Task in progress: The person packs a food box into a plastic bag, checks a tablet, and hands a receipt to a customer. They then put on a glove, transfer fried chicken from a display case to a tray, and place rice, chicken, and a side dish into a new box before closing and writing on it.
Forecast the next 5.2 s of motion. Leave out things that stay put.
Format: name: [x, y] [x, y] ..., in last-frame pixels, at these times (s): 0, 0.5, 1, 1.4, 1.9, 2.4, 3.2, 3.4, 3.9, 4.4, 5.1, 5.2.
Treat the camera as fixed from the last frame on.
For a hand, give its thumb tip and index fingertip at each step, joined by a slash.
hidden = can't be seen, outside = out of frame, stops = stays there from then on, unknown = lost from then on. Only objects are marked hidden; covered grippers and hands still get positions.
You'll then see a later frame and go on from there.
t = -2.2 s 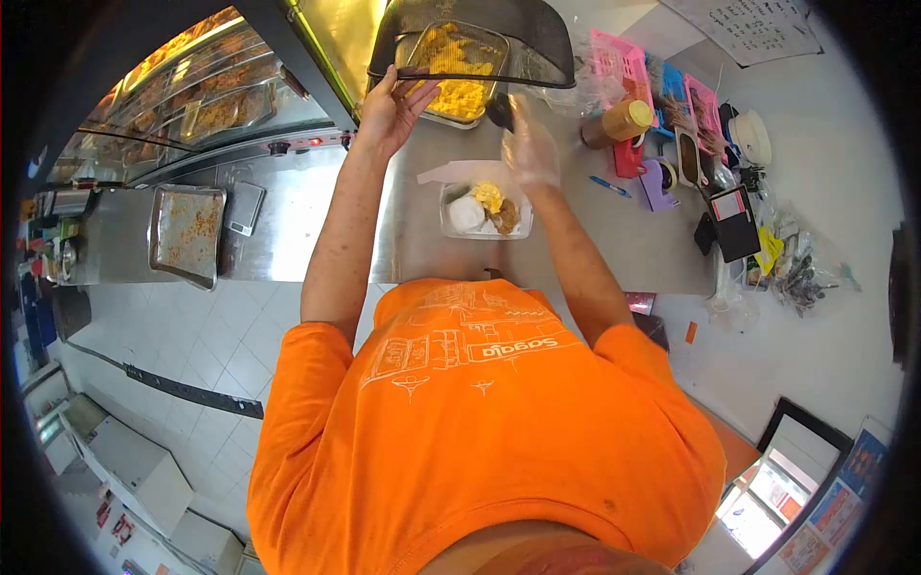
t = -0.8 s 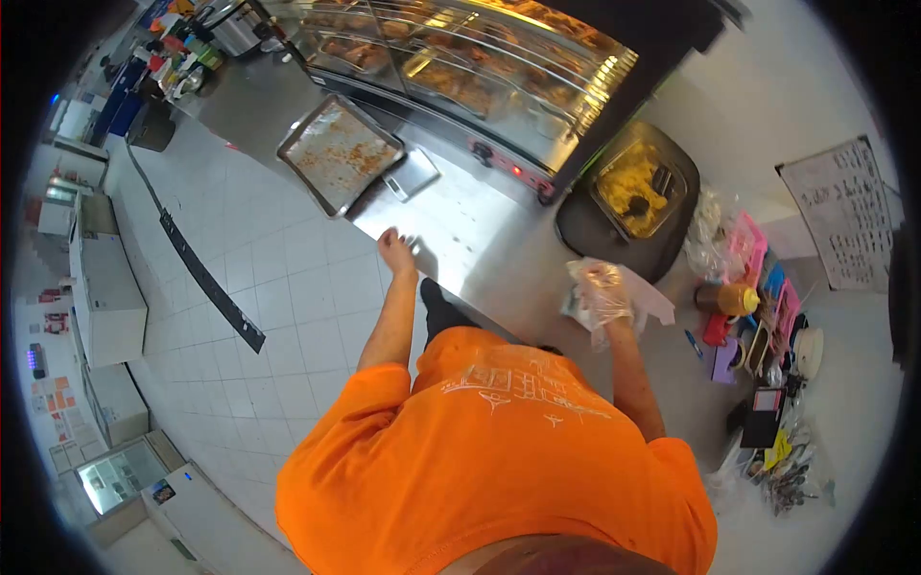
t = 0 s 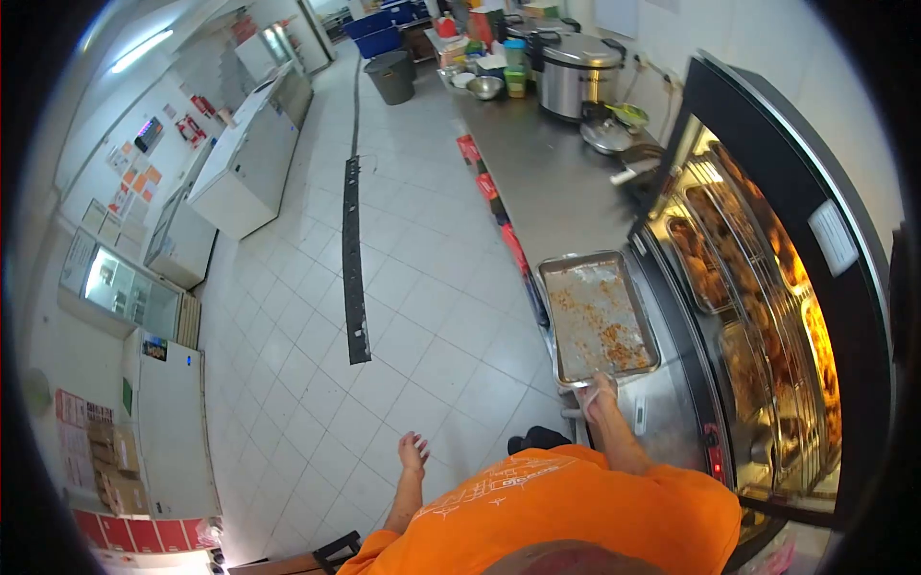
metal tray with crumbs: [597, 316] [468, 168] [388, 87] [392, 59] [382, 32] [391, 15] outside [390, 1] outside hidden hidden hidden
left hand: [412, 433]/[412, 433] [403, 261]/[406, 267] [364, 270]/[366, 281] [361, 139]/[361, 143] [353, 140]/[353, 145] [372, 75]/[372, 78] [367, 71]/[367, 74] [371, 54]/[371, 57] [374, 50]/[375, 53] [363, 29]/[356, 34] [364, 58]/[367, 58] [369, 58]/[371, 58]
right hand: [595, 371]/[593, 368] [502, 209]/[503, 210] [411, 103]/[412, 106] [405, 70]/[407, 72] [392, 39]/[392, 41] [397, 19]/[398, 21] [394, 2]/[393, 3] [390, 2]/[389, 4] outside/[379, 2] [347, 31]/[345, 31] [358, 54]/[357, 56] [363, 53]/[362, 55]

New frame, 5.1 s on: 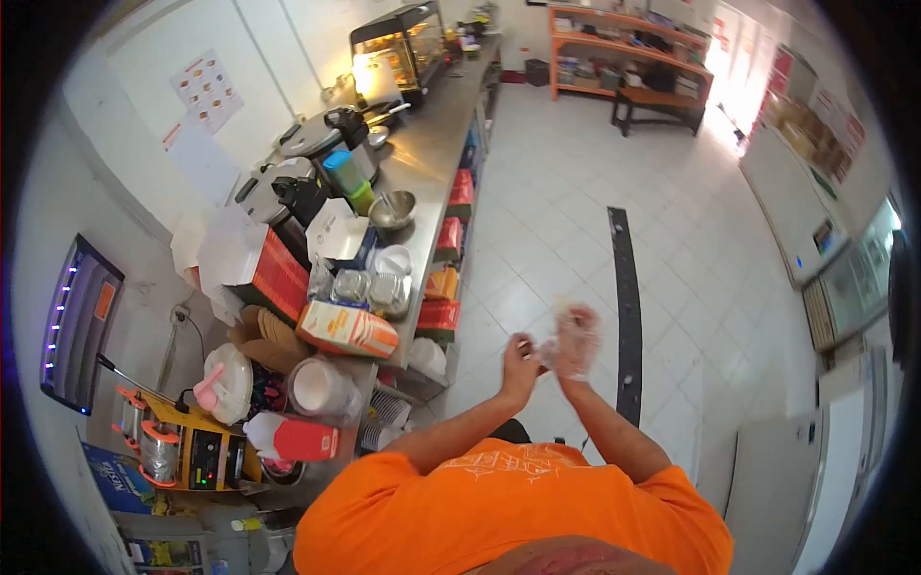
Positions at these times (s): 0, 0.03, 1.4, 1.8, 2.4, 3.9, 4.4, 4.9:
small sauce packet: hidden hidden hidden hidden hidden hidden [453, 18] [474, 36]
left hand: [546, 355]/[538, 340] [532, 338]/[525, 328] [384, 102]/[376, 106] [390, 102]/[385, 106] [458, 60]/[457, 62] [479, 46]/[480, 50] [471, 43]/[471, 47] [466, 33]/[466, 36]
right hand: [562, 320]/[567, 316] [543, 299]/[549, 296] [512, 94]/[513, 95] [562, 112]/[564, 117] [506, 48]/[506, 50] [444, 35]/[445, 35] [453, 16]/[451, 18] [476, 35]/[473, 37]

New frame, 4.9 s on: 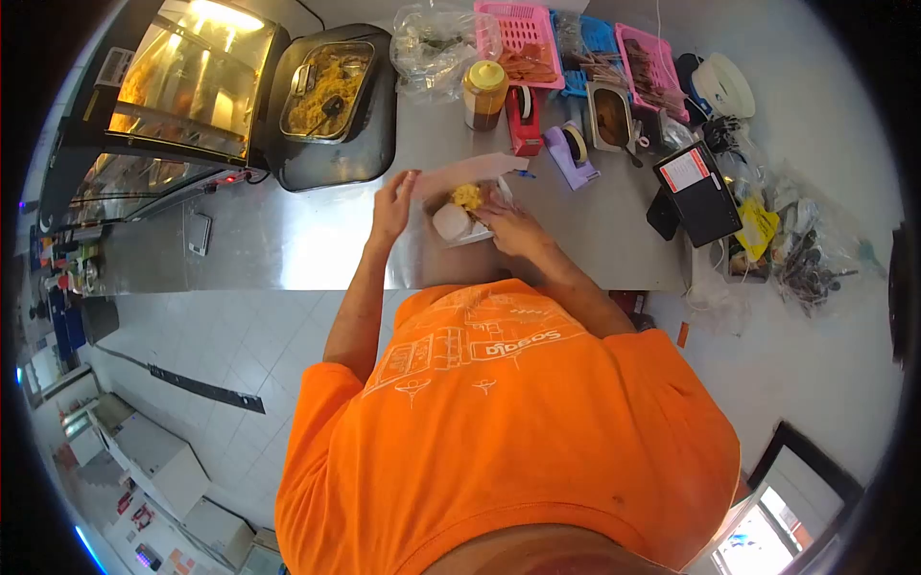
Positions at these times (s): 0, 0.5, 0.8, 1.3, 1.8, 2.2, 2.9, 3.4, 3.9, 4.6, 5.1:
red takeaway food box: [469, 211] [462, 214] [464, 213] [463, 220] [466, 223] [476, 218] [497, 235] [491, 217] [465, 173] [450, 215] [449, 225]
left hand: [410, 176]/[418, 174] [440, 229]/[413, 209] [432, 227]/[427, 214] [419, 224]/[424, 220] [439, 244]/[446, 202] [459, 255]/[479, 220] [494, 268]/[507, 238] [492, 262]/[494, 219] [465, 229]/[462, 181] [462, 247]/[444, 206] [464, 239]/[429, 215]
right hand: [500, 217]/[484, 203] [499, 215]/[507, 200] [499, 210]/[505, 200] [503, 211]/[504, 208] [513, 220]/[517, 194] [513, 240]/[502, 228] [589, 171]/[587, 170] [595, 200]/[593, 201] [480, 214]/[491, 235] [550, 187]/[587, 175] [574, 175]/[571, 176]

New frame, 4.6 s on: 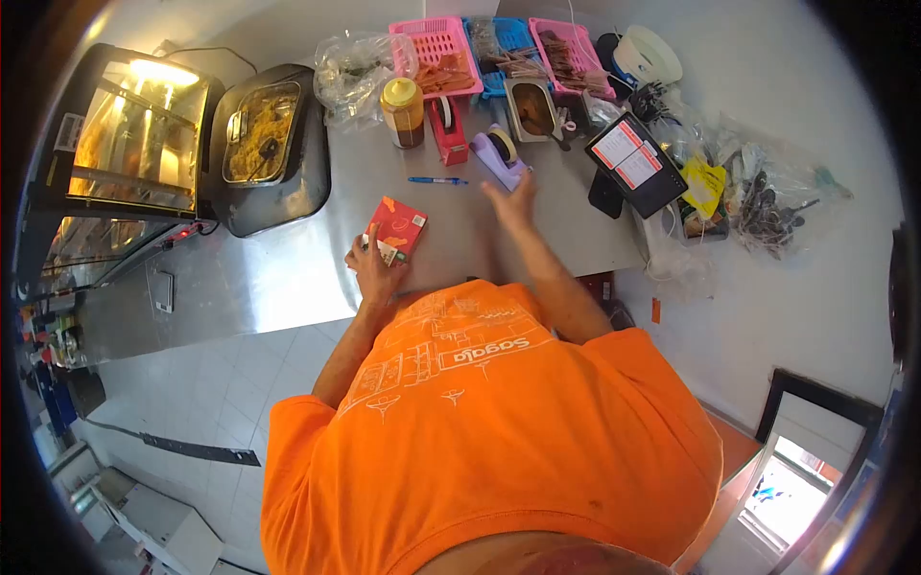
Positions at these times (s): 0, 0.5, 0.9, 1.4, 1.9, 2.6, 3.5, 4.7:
red takeaway food box: [391, 234] [398, 243] [406, 243] [413, 234] [407, 237] [348, 237] stops
blue pen: [437, 180] [437, 180] [437, 180] [437, 180] [437, 180] [437, 180] [437, 180] [416, 200]
left hand: [404, 262]/[379, 225] [405, 254]/[368, 238] [407, 258]/[377, 245] [407, 247]/[382, 227] [303, 245]/[282, 238] unknown
right hand: [480, 188]/[516, 169] [503, 171]/[501, 173] [515, 199]/[518, 202] [459, 169]/[457, 167] [421, 239]/[441, 193] [350, 241]/[379, 203] [343, 201]/[346, 211] [407, 210]/[399, 210]

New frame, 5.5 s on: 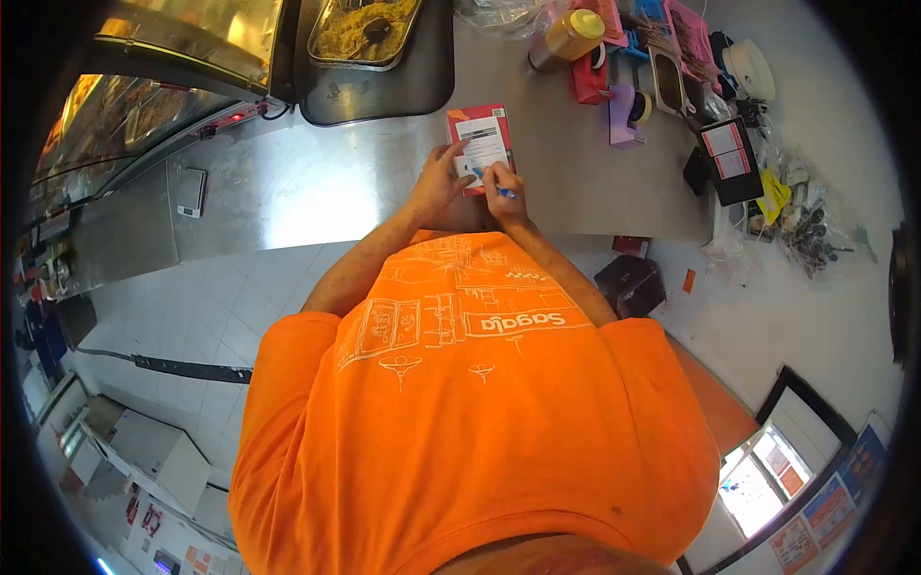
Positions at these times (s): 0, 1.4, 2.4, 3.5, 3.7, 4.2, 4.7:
red takeaway food box: [481, 148] [481, 149] [497, 154] [454, 158] [460, 161] [546, 160] [551, 161]
white paper receipt: [481, 151] [482, 152] [501, 156] [462, 160] [470, 163] [558, 160] [561, 160]
blue pen: [494, 184] [545, 163] [547, 150] [541, 154] [528, 145] [688, 100] [680, 94]
clear plastic bag: hidden hidden hidden hidden hidden [729, 109] [725, 84]
left hand: [471, 180]/[466, 143] [471, 180]/[466, 140] [504, 189]/[498, 149] [469, 195]/[473, 140] [484, 191]/[490, 139] [589, 185]/[583, 135] [593, 188]/[591, 140]
right hand: [491, 168]/[493, 174] [541, 153]/[539, 153] [622, 157]/[622, 161] [533, 172]/[544, 171] [536, 157]/[543, 154] [706, 96]/[705, 98] [728, 97]/[726, 96]

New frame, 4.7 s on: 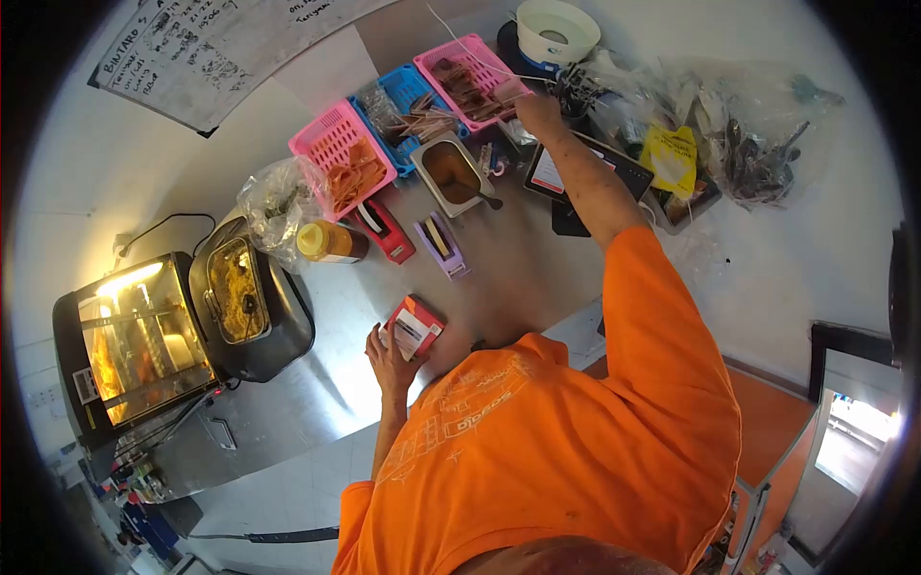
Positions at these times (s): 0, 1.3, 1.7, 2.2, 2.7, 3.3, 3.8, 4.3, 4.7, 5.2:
red takeaway food box: [409, 331] hidden [412, 345] [412, 345] [412, 345] [412, 345] [430, 336] [422, 339] [421, 338] [410, 318]
white paper receipt: [409, 331] hidden [408, 347] [408, 347] [408, 347] [408, 347] [427, 338] [421, 341] [421, 340] [409, 320]
clear plastic bag: [515, 98] [539, 107] [510, 142] [405, 288] [390, 325] [395, 339] [434, 355] hidden hidden hidden
left hand: [427, 353]/[392, 322] [522, 129]/[520, 127] [498, 139]/[505, 137] [390, 300]/[380, 289] [397, 346]/[396, 339] [399, 342]/[395, 329] [424, 345]/[401, 325] [454, 361]/[433, 326] [456, 363]/[433, 326] [446, 351]/[429, 312]
right hand: [526, 112]/[525, 111] [560, 87]/[560, 89] [535, 160]/[531, 152] [424, 279]/[418, 270] [389, 319]/[385, 309] [392, 349]/[381, 323] [428, 344]/[443, 309] [538, 235]/[557, 203] [543, 221]/[558, 190] [620, 269]/[622, 268]

